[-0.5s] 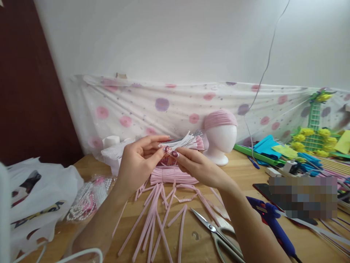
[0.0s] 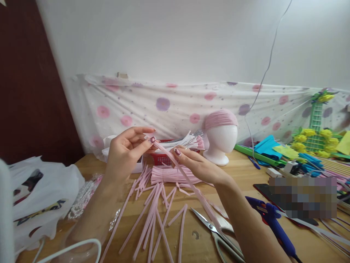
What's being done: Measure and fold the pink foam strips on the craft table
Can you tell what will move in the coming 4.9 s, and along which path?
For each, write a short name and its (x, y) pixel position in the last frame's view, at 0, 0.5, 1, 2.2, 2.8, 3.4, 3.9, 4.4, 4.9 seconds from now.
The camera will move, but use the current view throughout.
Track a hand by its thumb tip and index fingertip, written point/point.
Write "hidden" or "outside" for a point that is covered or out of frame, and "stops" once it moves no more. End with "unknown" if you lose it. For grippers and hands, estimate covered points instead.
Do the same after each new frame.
pink fuzzy craft strip: (183, 173) (175, 173) (174, 157) (175, 152) (177, 151) (189, 184) (186, 183) (174, 166) (173, 157)
pink measuring tape: (190, 188) (191, 191) (193, 188) (189, 186) (188, 185) (186, 188) (184, 189) (183, 188) (189, 188)
left hand: (157, 139)/(153, 131) (149, 138)/(147, 130) (146, 138)/(144, 130) (145, 135)/(137, 127) (148, 138)/(135, 135) (168, 147)/(159, 145) (167, 149)/(155, 139) (151, 140)/(134, 130) (146, 139)/(131, 130)
right hand: (172, 152)/(172, 166) (163, 160)/(156, 169) (170, 152)/(175, 164) (176, 154)/(172, 162) (177, 153)/(167, 149) (172, 153)/(165, 162) (164, 157)/(169, 172) (166, 162)/(174, 175) (170, 155)/(170, 169)

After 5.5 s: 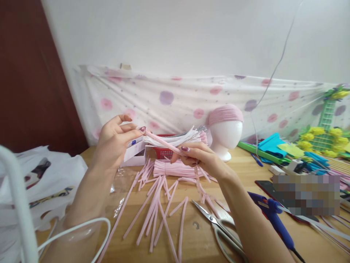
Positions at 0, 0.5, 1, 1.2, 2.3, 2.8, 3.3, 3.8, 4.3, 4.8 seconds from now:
pink fuzzy craft strip: (178, 150) (177, 149) (177, 149) (177, 147) (181, 143) (180, 147) (178, 148) (176, 150) (175, 148) (171, 143)
left hand: (146, 130)/(131, 120) (145, 129)/(131, 119) (145, 130)/(131, 120) (146, 131)/(133, 121) (155, 130)/(138, 121) (164, 139)/(168, 140) (169, 145)/(171, 148) (167, 150)/(168, 154) (172, 148)/(174, 152) (157, 127)/(153, 130)
right hand: (180, 148)/(173, 164) (179, 154)/(173, 164) (180, 152)/(171, 162) (179, 148)/(169, 159) (185, 145)/(177, 156) (185, 149)/(182, 160) (184, 155)/(194, 161) (183, 156)/(194, 162) (177, 148)/(176, 155) (171, 145)/(175, 157)

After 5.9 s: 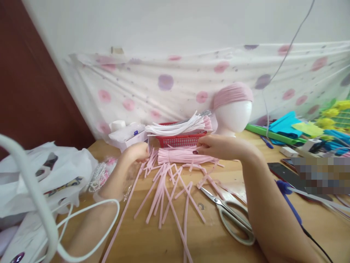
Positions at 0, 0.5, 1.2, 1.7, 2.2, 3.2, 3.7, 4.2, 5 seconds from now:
pink fuzzy craft strip: (124, 212) (120, 205) (133, 169) (120, 165) (113, 164) hidden (128, 149) hidden (155, 161)
pink measuring tape: (206, 175) (206, 174) (206, 172) (209, 177) (213, 175) (216, 177) (208, 185) (217, 178) (206, 182)
left hand: (156, 161)/(153, 159) (150, 159)/(149, 156) (180, 149)/(180, 156) (159, 157)/(154, 168) (148, 162)/(145, 171) (138, 143)/(140, 151) (141, 152)/(141, 157) (113, 142)/(110, 139) (174, 163)/(173, 170)
right hand: (198, 151)/(206, 157) (198, 142)/(200, 149) (178, 148)/(187, 158) (181, 158)/(192, 161) (192, 144)/(199, 149) (190, 148)/(193, 157) (180, 172)/(179, 161) (199, 153)/(206, 169) (166, 160)/(173, 162)

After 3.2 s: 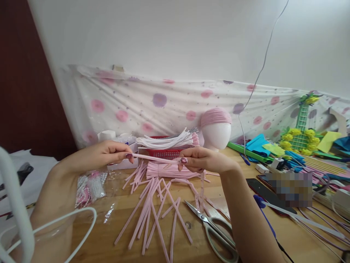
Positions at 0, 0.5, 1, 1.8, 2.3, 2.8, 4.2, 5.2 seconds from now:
pink fuzzy craft strip: (130, 155) (135, 160) (133, 157) (156, 170) (167, 154) (191, 154) (186, 165) (185, 166)
pink measuring tape: (202, 190) (195, 198) (203, 190) (193, 195) (181, 182) (193, 180) (178, 194) (178, 194)
left hand: (131, 154)/(131, 163) (132, 164)/(132, 169) (104, 153)/(102, 149) (164, 176)/(163, 183) (159, 146)/(162, 156) (159, 152)/(157, 151) (159, 148)/(162, 142) (159, 147)/(161, 140)
right hand: (180, 161)/(182, 170) (170, 185)/(169, 174) (188, 166)/(194, 182) (156, 173)/(163, 175) (167, 149)/(171, 160) (174, 142)/(181, 151) (163, 150)/(174, 160) (165, 153)/(173, 162)

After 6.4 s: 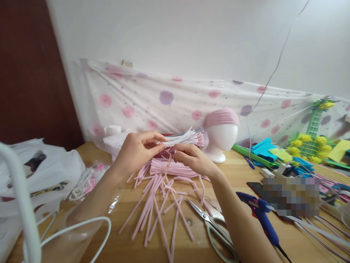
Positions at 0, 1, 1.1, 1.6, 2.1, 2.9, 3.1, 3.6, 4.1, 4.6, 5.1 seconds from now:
pink fuzzy craft strip: (194, 164) (184, 155) (182, 154) (181, 150) (179, 145) (180, 144) (179, 143) (180, 147) (182, 147) (181, 146) (183, 144)
pink measuring tape: (183, 192) (194, 193) (195, 191) (197, 185) (206, 186) (209, 184) (209, 184) (211, 184) (217, 185) (214, 185) (217, 185)
left hand: (167, 145)/(167, 142) (152, 135)/(153, 130) (153, 135)/(151, 130) (151, 131)/(147, 126) (149, 130)/(143, 125) (152, 131)/(145, 124) (152, 132)/(144, 123) (150, 132)/(141, 122) (148, 134)/(138, 120) (149, 134)/(139, 121) (148, 128)/(138, 121)
right hand: (171, 152)/(178, 161) (170, 148)/(170, 152) (171, 148)/(170, 155) (171, 151)/(166, 148) (178, 147)/(175, 152) (179, 146)/(170, 141) (179, 147)/(169, 141) (182, 147)/(182, 150) (184, 149)/(180, 151) (183, 146)/(181, 150) (185, 145)/(181, 149)

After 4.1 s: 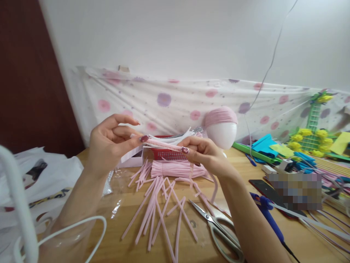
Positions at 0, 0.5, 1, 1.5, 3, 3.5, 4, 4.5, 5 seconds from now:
pink fuzzy craft strip: (179, 148) (179, 148) (180, 145) (189, 176) (180, 151) (181, 149) (182, 150) (178, 152) (178, 152)
pink measuring tape: (215, 185) (213, 184) (216, 184) (193, 198) (206, 182) (203, 179) (195, 185) stops
left hand: (145, 137)/(135, 124) (147, 137)/(136, 125) (146, 131)/(135, 125) (166, 151)/(163, 143) (151, 141)/(138, 124) (152, 138)/(142, 126) (156, 140)/(150, 127) (171, 150)/(170, 152) (168, 150)/(167, 155)
right hand: (181, 150)/(178, 152) (180, 147)/(179, 151) (183, 146)/(179, 150) (169, 154)/(166, 164) (182, 153)/(177, 163) (184, 151)/(179, 160) (186, 153)/(184, 161) (182, 156)/(187, 165) (182, 156)/(185, 164)

